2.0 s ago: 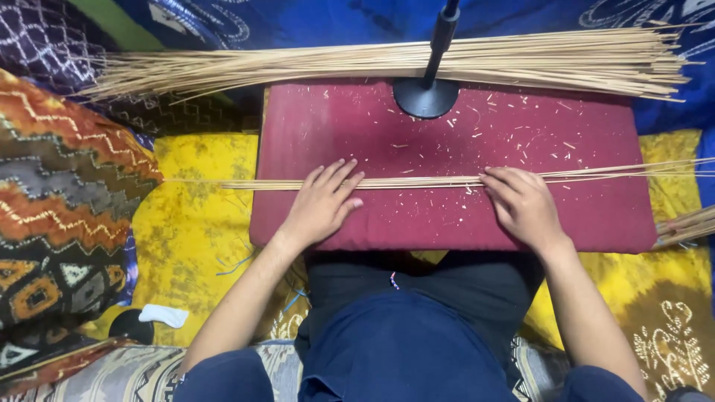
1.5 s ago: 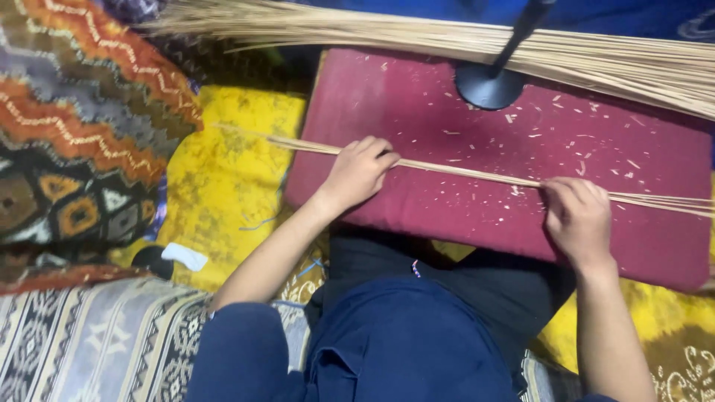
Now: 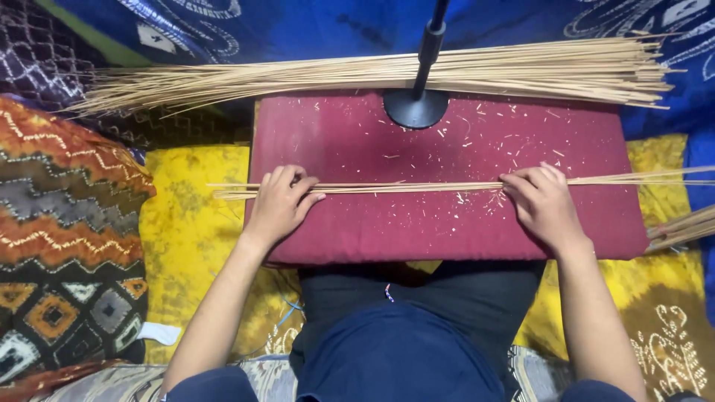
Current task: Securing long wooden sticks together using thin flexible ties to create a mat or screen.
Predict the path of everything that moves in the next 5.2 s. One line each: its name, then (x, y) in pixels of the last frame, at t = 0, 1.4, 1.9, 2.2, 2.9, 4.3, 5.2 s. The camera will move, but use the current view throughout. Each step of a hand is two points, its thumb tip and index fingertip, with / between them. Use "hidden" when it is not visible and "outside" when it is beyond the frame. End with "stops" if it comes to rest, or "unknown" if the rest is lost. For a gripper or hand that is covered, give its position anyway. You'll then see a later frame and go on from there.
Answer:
small bundle of thin wooden sticks: (447, 186) (445, 185) (443, 186) (442, 183) (440, 188) (408, 180) (406, 191)
left hand: (322, 194)/(316, 180) (323, 191)/(315, 188) (329, 193)/(310, 194) (328, 188)/(306, 193) (343, 194)/(307, 195) (303, 192)/(275, 190) (307, 198)/(278, 199)
right hand: (508, 192)/(503, 177) (514, 183)/(493, 176) (495, 187)/(505, 184) (510, 180)/(518, 180) (504, 187)/(512, 184) (545, 173)/(540, 176) (464, 188)/(469, 190)

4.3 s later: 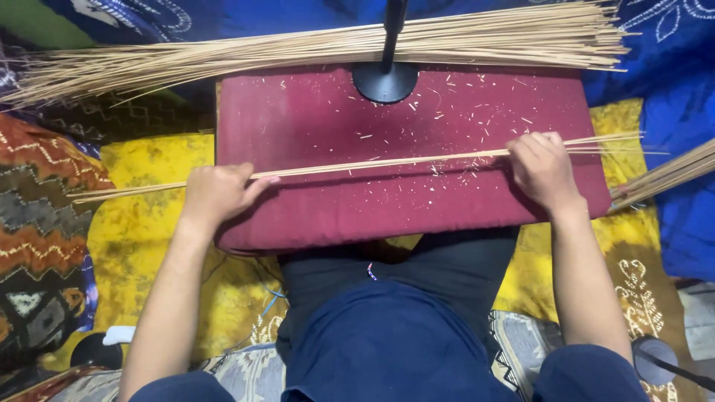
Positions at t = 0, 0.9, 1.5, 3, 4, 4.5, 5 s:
small bundle of thin wooden sticks: (380, 163) (379, 174) (354, 169) (398, 188) (404, 181) (373, 177) (396, 169)
left hand: (272, 182)/(241, 183) (276, 188)/(245, 192) (231, 188)/(198, 198) (375, 195)/(355, 193) (342, 194)/(319, 193) (281, 195)/(255, 199) (315, 188)/(297, 162)
right hand: (513, 147)/(508, 150) (436, 167)/(441, 169) (503, 151)/(510, 160) (430, 189)/(431, 187) (420, 181)/(424, 181) (487, 165)/(490, 169) (478, 159)/(483, 147)

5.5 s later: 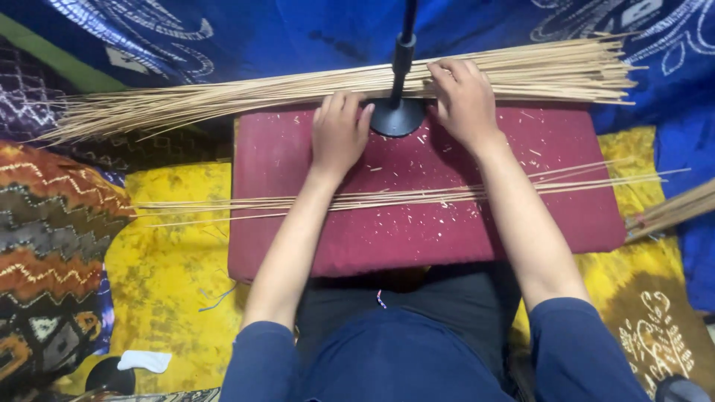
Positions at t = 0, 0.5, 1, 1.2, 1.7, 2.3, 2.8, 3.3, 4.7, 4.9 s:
single long thin wooden stick: hidden hidden (389, 57) (414, 49) outside outside outside (597, 16) (437, 153) (426, 160)
left hand: (370, 108)/(363, 97) (365, 116)/(363, 103) (360, 113)/(357, 100) (373, 113)/(373, 108) (467, 160)/(472, 138) (491, 162)/(505, 129) (482, 126)/(494, 116) (389, 165)/(400, 156) (338, 187)/(340, 183) (319, 189)/(324, 186)
right hand: (435, 102)/(429, 66) (432, 81)/(426, 68) (492, 83)/(479, 60) (525, 100)/(508, 85) (522, 68)/(511, 61) (516, 0)/outside (510, 63)/(513, 44) (479, 96)/(479, 91) (431, 153)/(430, 154) (503, 139)/(504, 140)

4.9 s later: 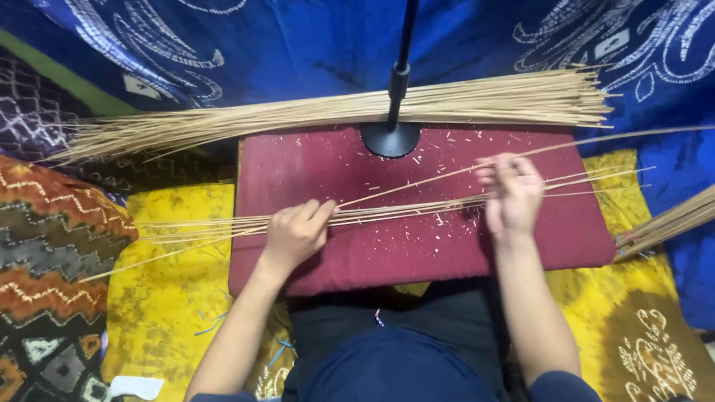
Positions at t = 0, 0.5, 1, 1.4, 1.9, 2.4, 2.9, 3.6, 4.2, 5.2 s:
single long thin wooden stick: (430, 180) (347, 216) (331, 210) (379, 204) (447, 192) (471, 181) (474, 177) (472, 166) (467, 168) (466, 195)
left hand: (327, 208)/(332, 204) (359, 217)/(369, 208) (347, 208)/(351, 202) (386, 203)/(388, 198) (351, 220)/(358, 213) (357, 225)/(367, 216) (352, 224)/(362, 215) (349, 221)/(358, 212) (344, 224)/(353, 217) (361, 211)/(361, 208)
right hand: (503, 159)/(505, 160) (425, 197)/(423, 197) (486, 168)/(485, 171) (483, 170)/(480, 174) (517, 170)/(521, 175) (468, 181)/(469, 182) (464, 179)/(465, 180) (464, 169)/(466, 171) (442, 175)/(443, 179) (422, 202)/(430, 199)

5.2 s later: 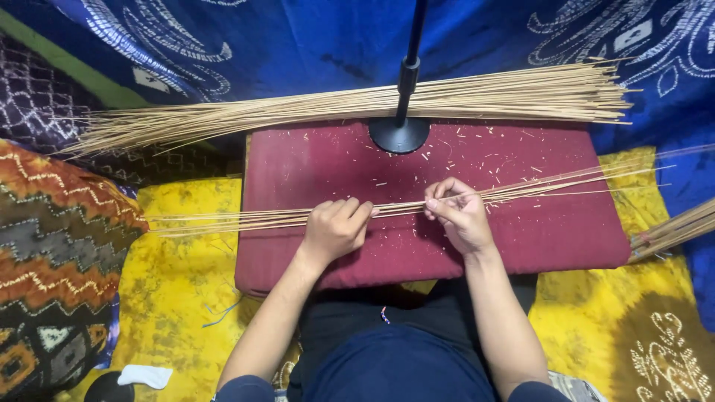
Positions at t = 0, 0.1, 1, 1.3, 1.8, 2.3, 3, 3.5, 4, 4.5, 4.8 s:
single long thin wooden stick: (475, 194) (475, 197) (470, 200) (472, 196) (474, 201) (459, 210) (455, 204) (455, 220) stops
left hand: (368, 208)/(367, 206) (366, 208)/(365, 206) (363, 209)/(364, 209) (358, 209)/(360, 209) (358, 208)/(358, 210) (370, 214)/(365, 213) (370, 214)/(363, 214) (374, 223)/(366, 228) (367, 227)/(363, 230) stops
right hand: (429, 201)/(439, 197) (426, 204)/(435, 200) (425, 210)/(434, 205) (431, 203)/(439, 200) (429, 207)/(438, 203) (411, 216)/(415, 211) (428, 210)/(433, 203) (411, 228)/(413, 221) stops

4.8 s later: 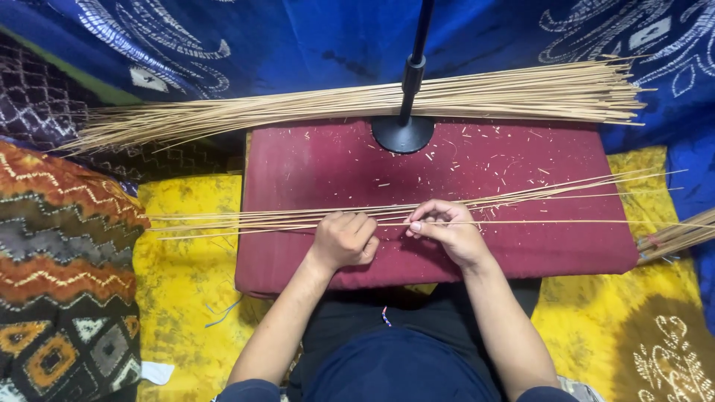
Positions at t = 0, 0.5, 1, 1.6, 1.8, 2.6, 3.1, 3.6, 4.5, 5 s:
single long thin wooden stick: (458, 222) (455, 218) (448, 209) (445, 205) (444, 206) (449, 206) (451, 213) (419, 203) (420, 193) (411, 196)
left hand: (368, 231)/(365, 234) (368, 226)/(363, 227) (367, 223)/(364, 225) (375, 214)/(365, 216) (375, 214)/(364, 218) (377, 215)/(364, 221) (364, 225)/(373, 215) (389, 212)/(399, 201) (393, 200)/(394, 196) (329, 209)/(334, 203)
right hand: (413, 229)/(414, 220) (415, 224)/(416, 211) (423, 212)/(429, 203) (432, 204)/(444, 205) (430, 206)/(442, 206) (424, 208)/(437, 207) (417, 217)/(429, 213) (429, 198)/(439, 195) (463, 184)/(463, 183) (527, 187)/(516, 183)

